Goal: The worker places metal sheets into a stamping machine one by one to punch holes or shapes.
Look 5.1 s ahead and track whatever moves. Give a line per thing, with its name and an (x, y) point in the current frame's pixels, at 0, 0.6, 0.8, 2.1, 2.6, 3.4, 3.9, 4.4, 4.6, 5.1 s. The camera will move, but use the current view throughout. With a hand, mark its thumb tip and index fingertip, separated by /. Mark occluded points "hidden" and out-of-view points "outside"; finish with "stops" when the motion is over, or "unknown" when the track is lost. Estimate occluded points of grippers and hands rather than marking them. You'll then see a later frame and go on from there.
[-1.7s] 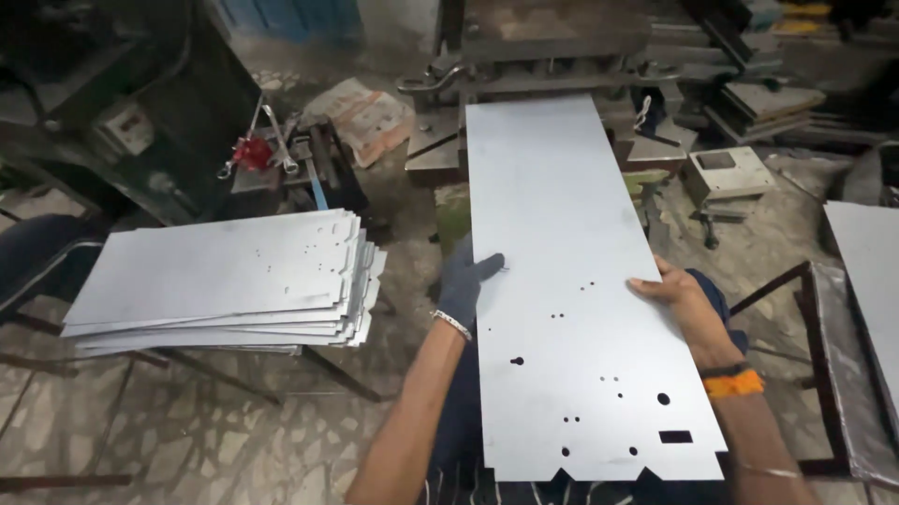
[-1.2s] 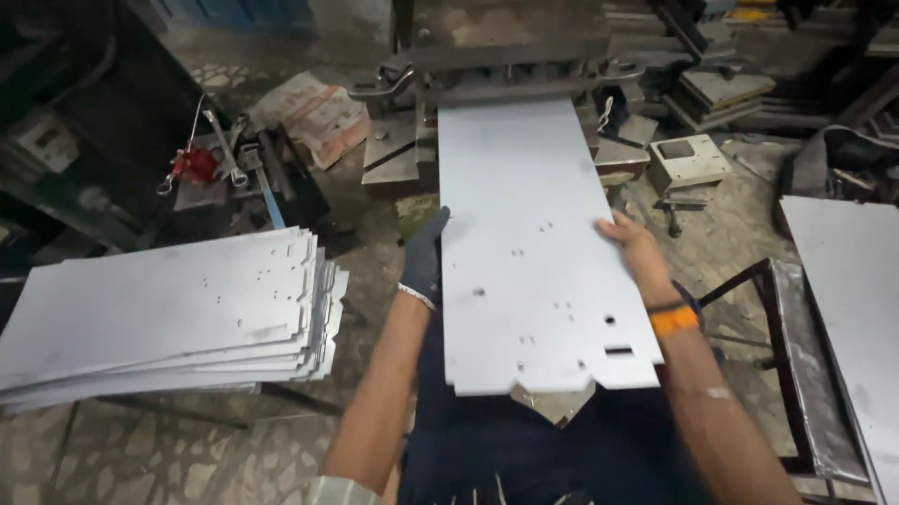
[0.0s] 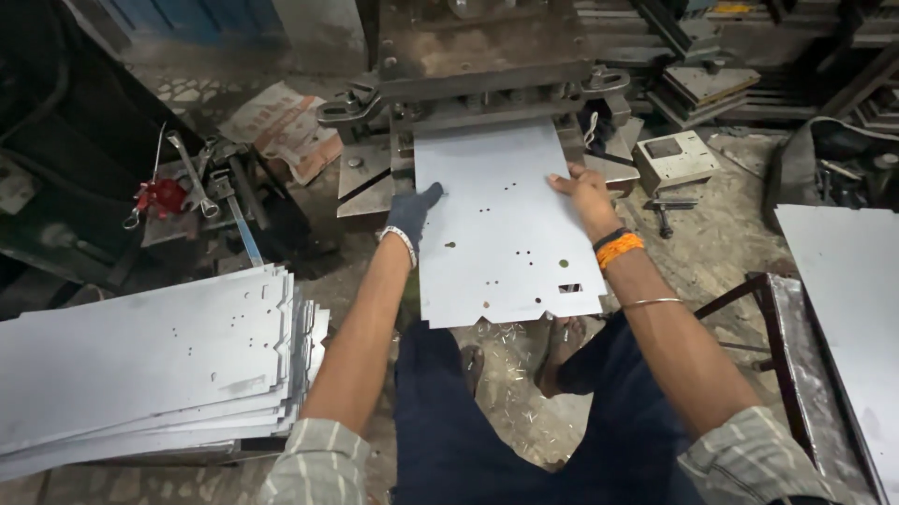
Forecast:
punched grey metal sheet: (497, 189) (502, 183) (504, 185) (635, 298) outside outside hidden hidden hidden hidden
punched grey metal sheet: (133, 351) (133, 351) (133, 351) (133, 351) (133, 351) (133, 351) (133, 351) (133, 351) (119, 412) (141, 404)
left hand: (443, 183)/(415, 194) (449, 180)/(425, 192) (449, 178)/(425, 190) (572, 307)/(575, 294) outside (681, 262)/(670, 249) (279, 259)/(284, 259) (117, 414)/(93, 434) (139, 470)/(132, 501) (109, 491)/(104, 482)
right hand: (561, 177)/(565, 167) (561, 176)/(566, 167) (560, 175)/(565, 167) (754, 321)/(747, 293) outside (776, 362)/(810, 341) (355, 337)/(349, 319) (220, 451)/(202, 386) (210, 480)/(215, 449) (234, 269)/(240, 288)

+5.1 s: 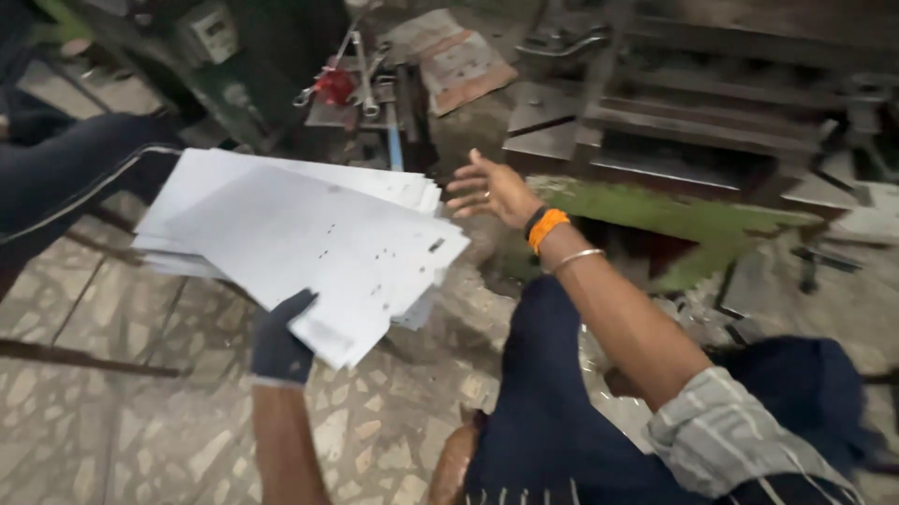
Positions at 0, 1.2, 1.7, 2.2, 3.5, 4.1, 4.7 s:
punched grey metal sheet: (309, 245) (749, 331) (712, 227) (720, 172) (735, 165) (728, 166) (726, 162)
left hand: (301, 298)/(295, 290) (667, 323)/(652, 290) (634, 200)/(619, 196) (651, 145)/(621, 145) (660, 139)/(627, 144) (656, 140)/(623, 149) (662, 136)/(624, 146)
right hand: (469, 154)/(458, 174) (819, 333)/(820, 308) (794, 234)/(793, 221) (780, 177)/(788, 162) (781, 173)/(792, 163) (779, 171)/(792, 165) (778, 166)/(788, 158)

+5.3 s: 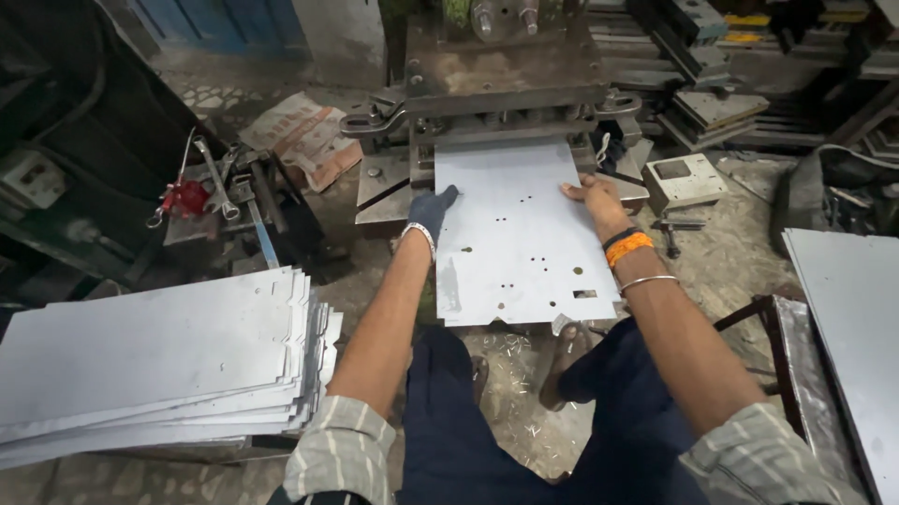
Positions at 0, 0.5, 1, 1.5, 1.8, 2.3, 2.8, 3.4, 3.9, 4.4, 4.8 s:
punched grey metal sheet: (513, 202) (514, 204) (550, 271) outside outside outside (845, 362) stops
punched grey metal sheet: (148, 348) (148, 348) (148, 348) (148, 348) (148, 348) (148, 348) (148, 348) (148, 348) (110, 430) (232, 454) (385, 420)
left hand: (463, 189)/(442, 202) (461, 191)/(441, 204) (469, 257)/(465, 249) (754, 365)/(739, 364) outside (788, 419)/(787, 422) (623, 294)/(618, 292) (163, 433)/(164, 436) (161, 472)/(146, 498) outside outside
right hand: (565, 190)/(570, 179) (565, 191)/(570, 179) (613, 250)/(613, 232) outside outside (815, 414)/(850, 395) (714, 353)/(725, 334) (221, 412)/(204, 380) (192, 469)/(195, 449) (317, 370)/(314, 371) (480, 457)/(475, 395)

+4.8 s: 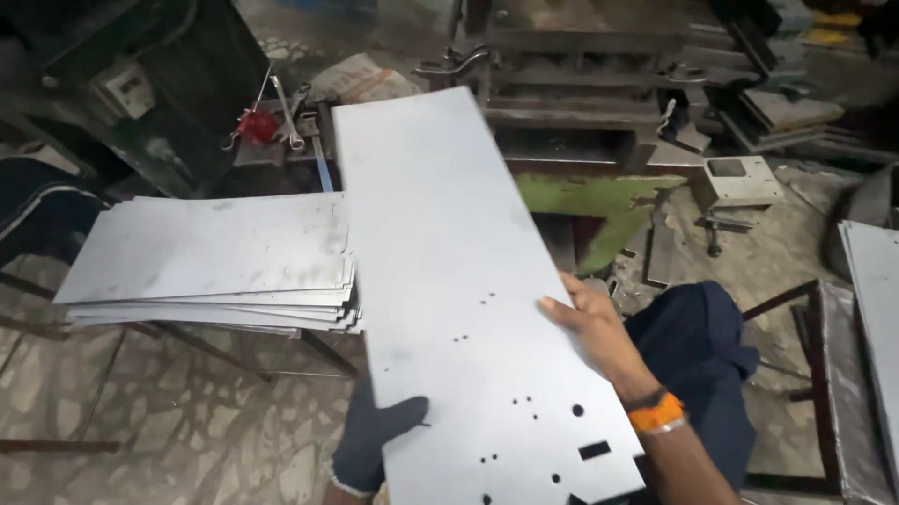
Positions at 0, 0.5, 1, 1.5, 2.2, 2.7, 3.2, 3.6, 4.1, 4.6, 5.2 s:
punched grey metal sheet: (464, 288) (597, 270) (561, 198) (554, 178) (550, 172) (555, 172) (556, 170) (557, 173) (555, 167) (559, 164) (607, 270)
left hand: (420, 413)/(405, 371) (548, 359)/(543, 315) (514, 191)/(499, 187) (517, 150)/(497, 158) (518, 143)/(494, 161) (520, 141)/(496, 157) (521, 141)/(500, 157) (524, 145)/(503, 152) (522, 136)/(490, 148) (523, 138)/(497, 148) (526, 212)/(547, 203)
right hand: (549, 308)/(544, 272) (676, 303)/(677, 279) (627, 196)/(631, 181) (618, 160)/(621, 151) (613, 157)/(617, 149) (616, 155)/(621, 147) (616, 155)/(622, 148) (616, 155)/(622, 149) (613, 151)/(618, 144) (614, 153)/(621, 146) (708, 266)/(703, 250)

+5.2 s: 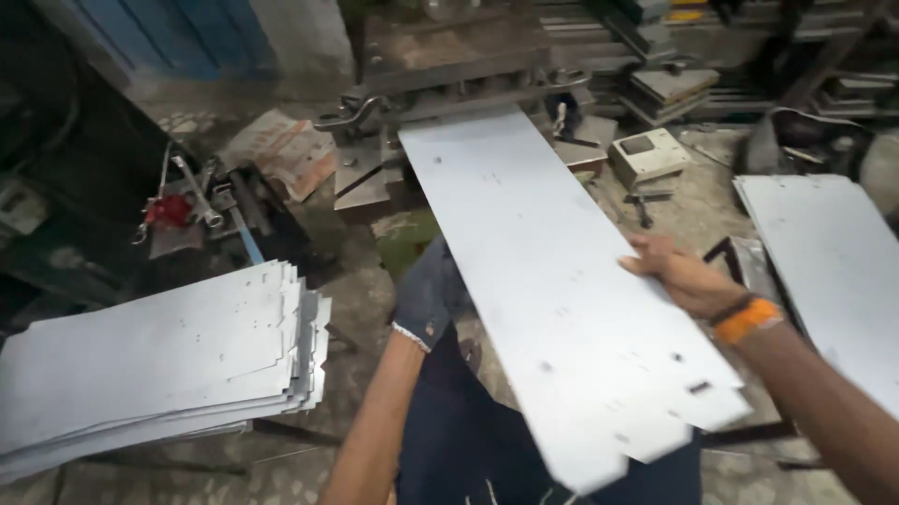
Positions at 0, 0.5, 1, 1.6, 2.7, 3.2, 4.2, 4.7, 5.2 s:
punched grey metal sheet: (548, 274) (876, 320) (849, 308) (867, 336) hidden hidden hidden hidden (779, 254)
punched grey metal sheet: hidden hidden hidden hidden hidden (8, 363) (179, 415) (320, 388) (487, 316)
left hand: (442, 249)/(461, 234) (753, 297)/(741, 291) (749, 269)/(742, 259) (709, 280)/(701, 270) (207, 413)/(198, 416) (268, 479)/(262, 473) (224, 449)/(203, 454) (318, 500)/(307, 462) (496, 402)/(482, 362)
right hand: (631, 261)/(624, 244) outside (898, 332)/outside (763, 306)/(781, 284) (250, 387)/(243, 354) (289, 299)/(286, 270) (276, 340)/(283, 326) (397, 341)/(387, 312) (583, 285)/(581, 254)

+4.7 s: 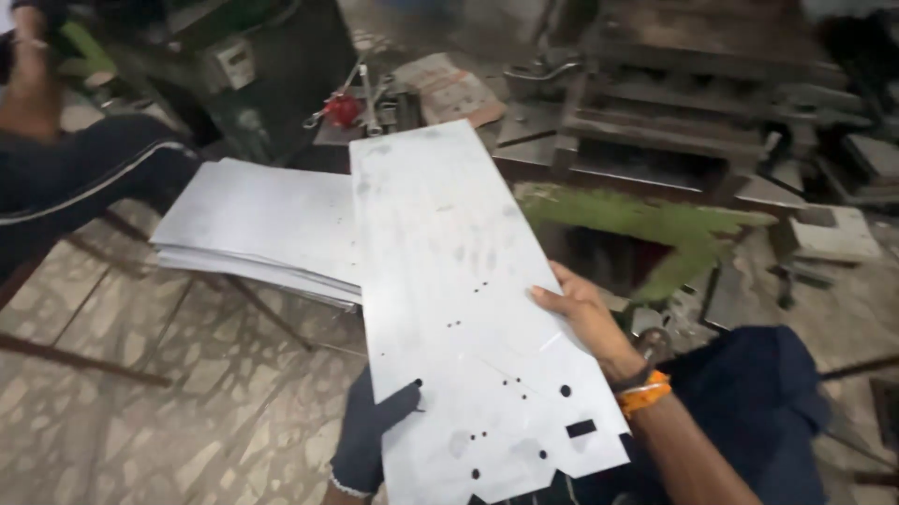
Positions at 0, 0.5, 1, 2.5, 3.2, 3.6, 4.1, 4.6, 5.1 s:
punched grey metal sheet: (464, 302) (667, 309) (669, 235) (659, 159) (655, 163) (653, 167) (712, 289) outside outside
left hand: (411, 397)/(409, 362) (611, 400)/(606, 358) (586, 245)/(580, 238) (602, 160)/(585, 167) (602, 157)/(584, 165) (599, 153)/(583, 158) (613, 255)/(616, 246) outside outside
right hand: (538, 296)/(531, 268) (750, 335)/(754, 304) (725, 267)/(730, 259) (705, 177)/(712, 172) (703, 183)/(711, 176) (707, 188)/(715, 180) (783, 343)/(783, 328) outside outside

